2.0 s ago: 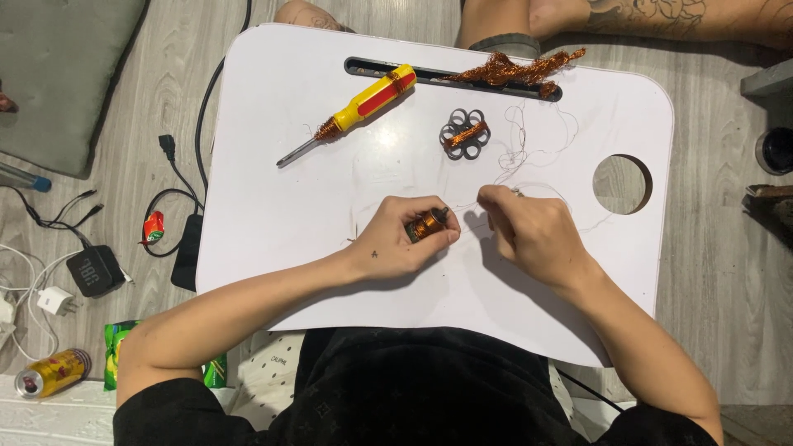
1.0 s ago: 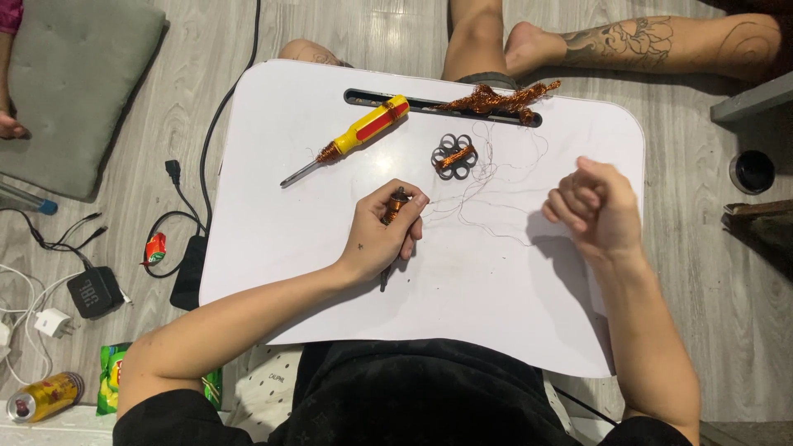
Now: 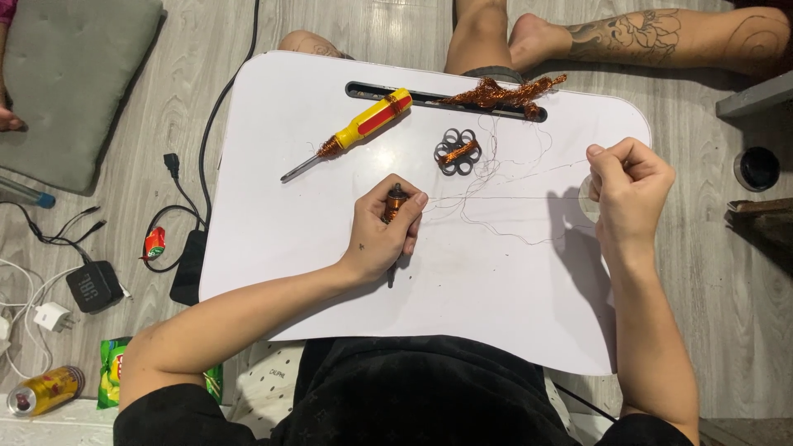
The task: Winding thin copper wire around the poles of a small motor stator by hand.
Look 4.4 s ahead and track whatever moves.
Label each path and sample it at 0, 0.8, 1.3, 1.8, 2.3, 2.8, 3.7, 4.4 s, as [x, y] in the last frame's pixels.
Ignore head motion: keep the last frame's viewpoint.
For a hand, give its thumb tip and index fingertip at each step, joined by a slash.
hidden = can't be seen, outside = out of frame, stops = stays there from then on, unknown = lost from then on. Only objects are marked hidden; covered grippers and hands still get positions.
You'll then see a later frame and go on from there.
copper-wound motor armature: [395, 206] [381, 188] [383, 191] [399, 207] [406, 223] [411, 235] [400, 222] [397, 209]
thin copper wire strand: [488, 186] [502, 157] [489, 179] [505, 162] [494, 177] [491, 174] [474, 196] [479, 191]
left hand: [424, 197]/[422, 206] [410, 176]/[413, 171] [416, 180]/[416, 181] [440, 215]/[429, 201] [440, 225]/[441, 220] [452, 242]/[449, 236] [440, 219]/[440, 213] [433, 206]/[433, 200]
right hand: [595, 151]/[606, 177] [636, 143]/[630, 167] [590, 152]/[581, 138] [484, 232]/[458, 212] [469, 219]/[465, 217] [473, 220]/[476, 223] [493, 215]/[496, 212] [439, 264]/[440, 253]

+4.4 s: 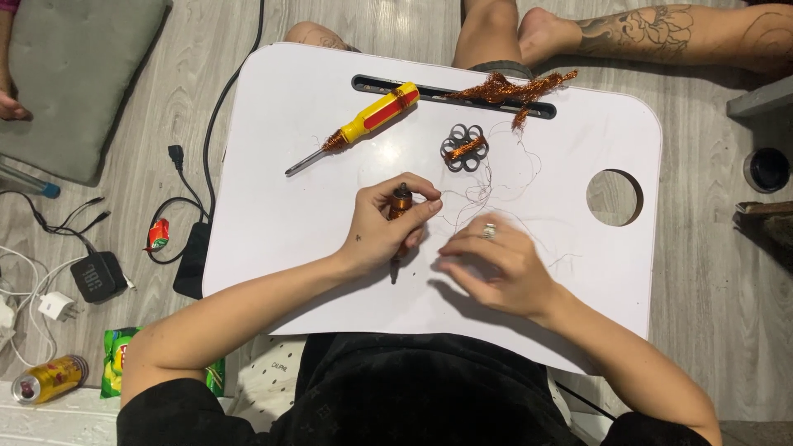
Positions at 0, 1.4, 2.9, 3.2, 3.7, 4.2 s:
copper-wound motor armature: [400, 206] [459, 245] [468, 241] stops
thin copper wire strand: [483, 188] [497, 182] [507, 180] [509, 180] [511, 185] [515, 192]
left hand: [437, 203]/[436, 197] [431, 199]/[457, 173] [447, 217]/[452, 216] [444, 214]/[449, 215] [444, 217]/[448, 219] [444, 228]/[445, 227]
right hand: [442, 262]/[443, 250] [471, 268]/[442, 220] [477, 257]/[459, 196] [482, 261]/[456, 201] [485, 260]/[460, 212] [488, 260]/[461, 217]

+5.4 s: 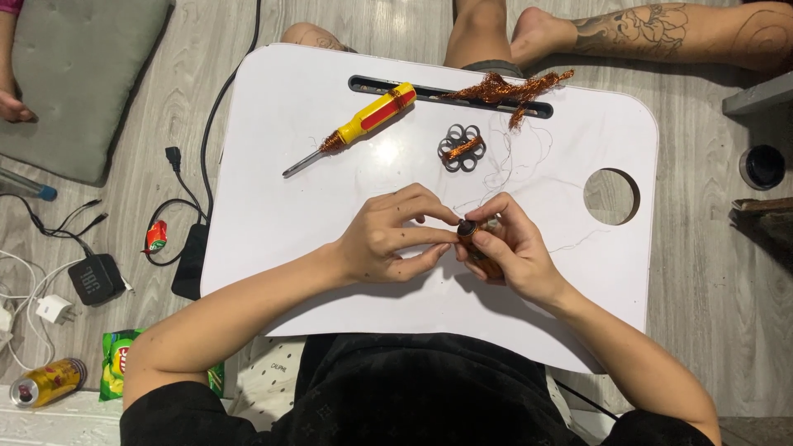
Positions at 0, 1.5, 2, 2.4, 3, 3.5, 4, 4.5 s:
copper-wound motor armature: [478, 244] [481, 248] [473, 263] [464, 235] [248, 174] [238, 218] [405, 223] [437, 215]
thin copper wire strand: [506, 181] [493, 194] [517, 195] [507, 192] [564, 169] [579, 179] [570, 178] [569, 186]
small copper wire ball: [517, 118] [517, 118] [517, 118] [517, 118] [560, 223] [598, 236] [608, 250] [608, 250]
left hand: [446, 238]/[451, 239] [464, 262]/[474, 217] [459, 272]/[469, 247] [444, 238]/[450, 215] [227, 180]/[222, 148] [222, 213]/[225, 195] [412, 232]/[414, 208] [450, 230]/[451, 202]
right hand: [480, 232]/[470, 217] [462, 253]/[472, 235] [460, 263]/[466, 216] [480, 263]/[475, 190] [698, 181]/[691, 191] [580, 157]/[577, 153] [449, 243]/[448, 195] [462, 220]/[459, 218]

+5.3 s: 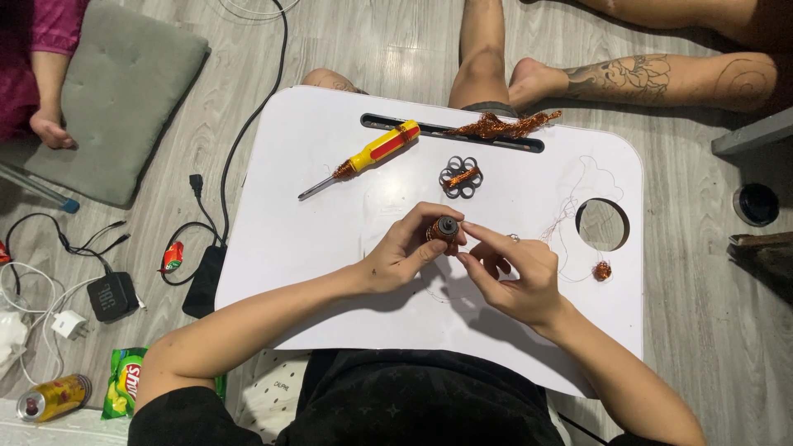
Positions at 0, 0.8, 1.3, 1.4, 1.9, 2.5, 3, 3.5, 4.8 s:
copper-wound motor armature: [445, 233] [440, 231] [441, 238] [441, 237] [441, 234] [431, 222] [433, 225] [444, 282] [420, 243]
thin copper wire strand: [564, 216] [562, 215] [562, 215] [562, 216] [557, 222] [489, 262] [471, 248] [479, 243] [485, 209]
left hand: [443, 239]/[461, 212] [440, 241]/[457, 216] [440, 246]/[464, 218] [440, 245]/[466, 218] [440, 240]/[459, 229] [439, 226]/[456, 213] [426, 219]/[455, 217] [448, 281]/[459, 249] [409, 226]/[423, 214]
right hand: [465, 248]/[463, 226] [464, 250]/[455, 238] [464, 254]/[454, 240] [465, 254]/[455, 240] [482, 256]/[457, 259] [485, 278]/[459, 283] [486, 238]/[470, 238] [462, 246]/[468, 254] [442, 284]/[446, 244]

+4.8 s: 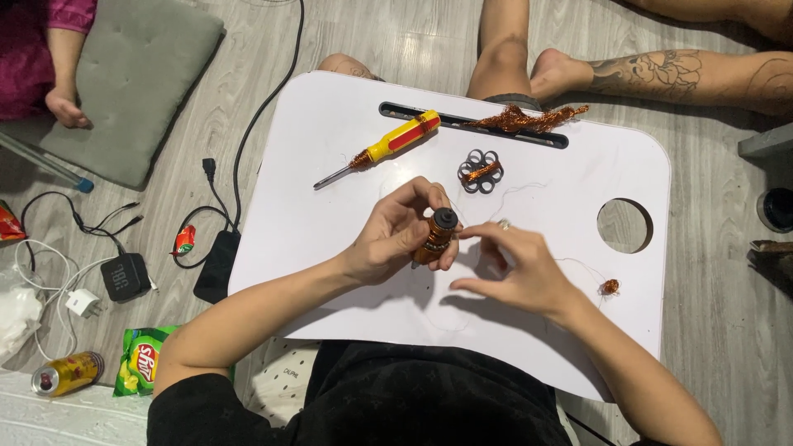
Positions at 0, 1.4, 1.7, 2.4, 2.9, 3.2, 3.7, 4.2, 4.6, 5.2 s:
copper-wound motor armature: [436, 237] [441, 235] [441, 215] [437, 223] [448, 264] [437, 193] [449, 244] [444, 253] [437, 194] [450, 268]
thin copper wire strand: [502, 204] [480, 249] [504, 241] [478, 233] [493, 226] [470, 230] [474, 217] [501, 221] [503, 214] [535, 192]
left hand: [425, 219]/[440, 207] [439, 239]/[432, 229] [455, 233]/[457, 220] [434, 239]/[448, 206] [457, 281]/[467, 253] [447, 202]/[449, 196] [459, 250]/[463, 238] [457, 267]/[459, 251] [447, 206]/[450, 193] [450, 287]/[463, 227]
right hand: [453, 279]/[459, 238] [511, 235]/[490, 239] [572, 244]/[547, 247] [506, 218]/[485, 221] [510, 217]/[515, 215] [479, 242]/[473, 244] [482, 219]/[475, 218] [482, 230]/[518, 253] [477, 244]/[476, 255] [477, 230]/[482, 238]

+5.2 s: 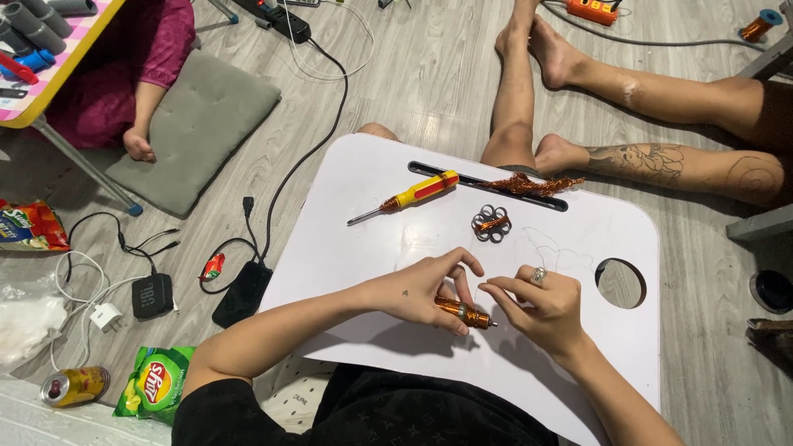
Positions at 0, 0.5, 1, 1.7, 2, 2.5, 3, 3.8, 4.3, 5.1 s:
copper-wound motor armature: [462, 313] [457, 257] [463, 261] [452, 251] [462, 285] [456, 285] [459, 280] [457, 272] stops
thin copper wire strand: [540, 250] [546, 257] [543, 261] [539, 265] [552, 267] [557, 264] [532, 267] [527, 261] stops
left hand: [462, 331]/[475, 277] [470, 269]/[467, 257] [471, 263]/[470, 261] [467, 266]/[467, 227] [466, 304]/[472, 273] [458, 304]/[473, 272] [462, 299]/[474, 275] [471, 286]/[469, 261] [468, 283]/[471, 254] [466, 284]/[471, 263]
right hand: [488, 280]/[493, 288] [495, 283]/[499, 296] [481, 285]/[479, 294] [483, 281]/[483, 293] [490, 275]/[488, 281] [482, 282]/[487, 288] [477, 304]/[474, 302] [475, 297]/[466, 290] stops

